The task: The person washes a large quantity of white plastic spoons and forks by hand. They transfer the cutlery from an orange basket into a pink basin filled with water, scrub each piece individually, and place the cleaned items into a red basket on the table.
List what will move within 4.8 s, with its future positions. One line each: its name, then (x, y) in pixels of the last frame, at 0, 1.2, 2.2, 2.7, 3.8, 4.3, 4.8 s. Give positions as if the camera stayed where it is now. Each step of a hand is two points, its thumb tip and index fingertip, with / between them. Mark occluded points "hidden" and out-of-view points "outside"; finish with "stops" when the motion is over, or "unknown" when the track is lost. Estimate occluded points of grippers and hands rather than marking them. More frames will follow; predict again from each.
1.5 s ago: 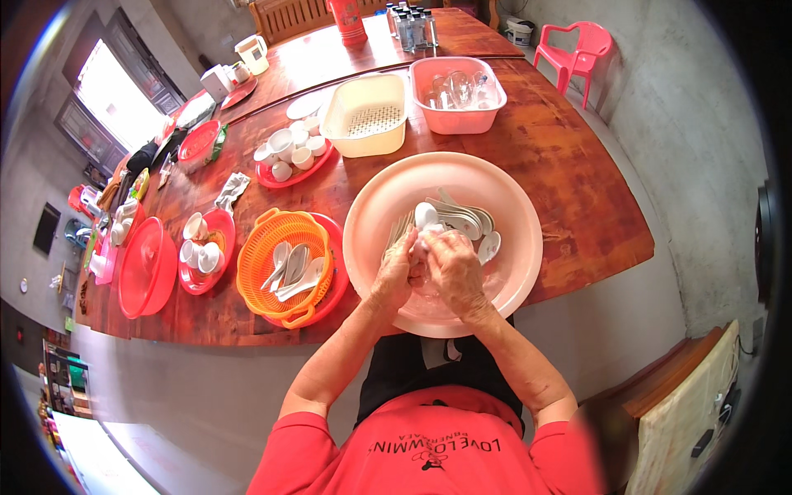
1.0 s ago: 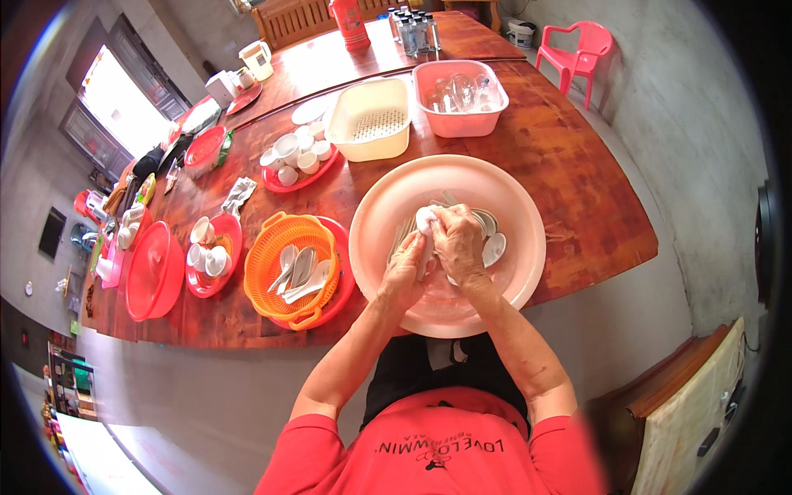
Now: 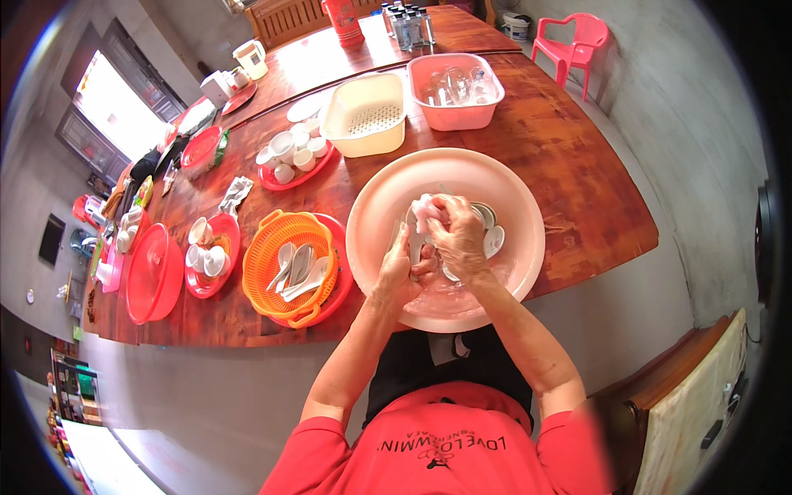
white soup spoon: (415, 235) (414, 226) (411, 226) (416, 230) (430, 238) (286, 255) (297, 268)
small pinkish-white washing cloth: (424, 210) (414, 243) (403, 235) hidden (441, 287) (440, 291) (490, 240)
left hand: (405, 225)/(424, 228) (404, 225)/(418, 223) (390, 222)/(412, 227) (418, 228)/(422, 221) (419, 249)/(421, 234) (293, 260)/(286, 255) (388, 246)/(384, 238)
right hand: (433, 221)/(434, 204) (414, 246)/(415, 246) (410, 237)/(408, 231) (440, 274)/(439, 272) (444, 287)/(449, 282) (442, 285)/(450, 283) (490, 245)/(496, 245)

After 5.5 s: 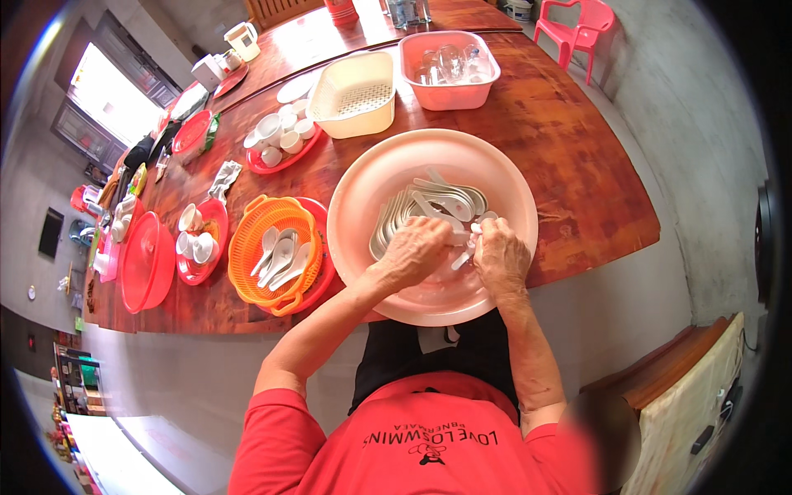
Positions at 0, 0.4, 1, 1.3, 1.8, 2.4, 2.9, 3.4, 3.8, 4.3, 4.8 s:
white soup spoon: (455, 239) (406, 218) (418, 213) (407, 205) (400, 207) (384, 227) (395, 233) (396, 219) (393, 236) (376, 210) (390, 224)
small pinkish-white washing cloth: (479, 225) (454, 264) (422, 187) (416, 210) (407, 205) (420, 268) (393, 191) (394, 242) (383, 190) (413, 282) (385, 186)
left hand: (446, 246)/(445, 236) (396, 199)/(412, 205) (413, 216)/(429, 211) (404, 218)/(417, 214) (390, 202)/(405, 196) (374, 201)/(387, 202) (381, 200)/(409, 192) (364, 212)/(389, 216) (374, 198)/(405, 197) (354, 197)/(383, 189) (370, 197)/(402, 185)
right hand: (478, 236)/(485, 236) (453, 265)/(451, 259) (429, 187)/(425, 176) (422, 228)/(415, 215) (410, 218)/(413, 209) (424, 264)/(427, 256) (403, 199)/(404, 187) (395, 246)/(390, 244) (389, 192)/(394, 185) (423, 280)/(427, 273) (395, 192)/(394, 177)

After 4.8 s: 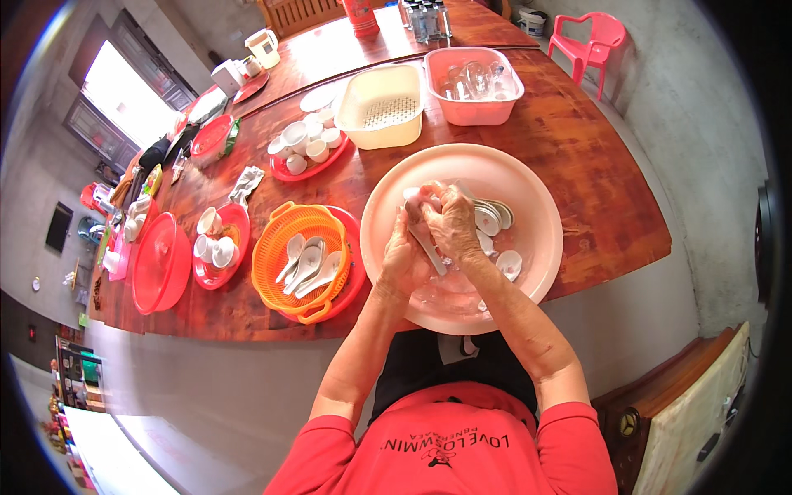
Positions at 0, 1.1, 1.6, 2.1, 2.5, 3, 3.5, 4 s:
white soup spoon: (422, 235) (434, 214) (311, 236) (311, 258) (306, 263) stops
white soup spoon: (507, 266) (507, 266) (507, 266) (507, 266) (507, 266) (460, 250) (440, 241) (442, 252)
small pinkish-white washing cloth: (416, 198) hidden (439, 300) (490, 262) (477, 278) (480, 233) (459, 253) (434, 234)
left hand: (400, 208)/(431, 197) (440, 212)/(439, 206) (319, 239)/(317, 226) (317, 251)/(301, 240) (423, 248)/(413, 229) (445, 253)/(446, 242) (436, 255)/(440, 236) (439, 251)/(446, 229)
right hand: (425, 204)/(425, 190) (443, 280)/(440, 275) (443, 302)/(448, 295) (493, 258)/(496, 253) (488, 280)/(486, 271) (490, 232)/(485, 225) (471, 259)/(462, 251) (440, 237)/(438, 231)

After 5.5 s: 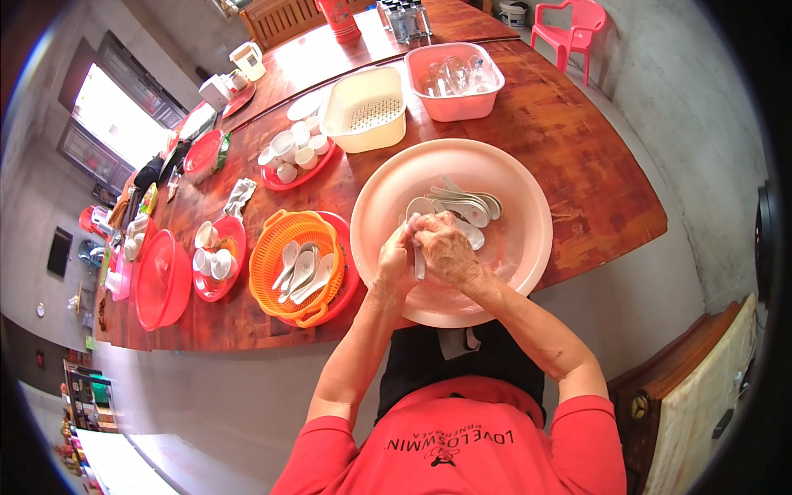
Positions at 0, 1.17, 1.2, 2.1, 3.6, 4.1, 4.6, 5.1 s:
white soup spoon: (420, 223) (429, 226) (432, 226) (431, 225) (411, 215) (410, 232) (402, 224) (402, 225)
small pinkish-white washing cloth: (416, 223) (429, 203) (430, 203) (435, 216) (446, 282) (410, 201) (422, 257) (427, 252)
left hand: (406, 221)/(425, 216) (405, 212)/(431, 224) (406, 211)/(433, 223) (416, 215)/(427, 225) (400, 213)/(405, 201) (398, 208)/(425, 199) (397, 210)/(419, 209) (383, 210)/(412, 204)
right hand: (420, 244)/(417, 239) (430, 200)/(424, 191) (433, 200)/(427, 191) (439, 225)/(439, 215) (457, 288)/(457, 281) (415, 208)/(415, 196) (430, 263)/(427, 257) (430, 261)/(426, 254)

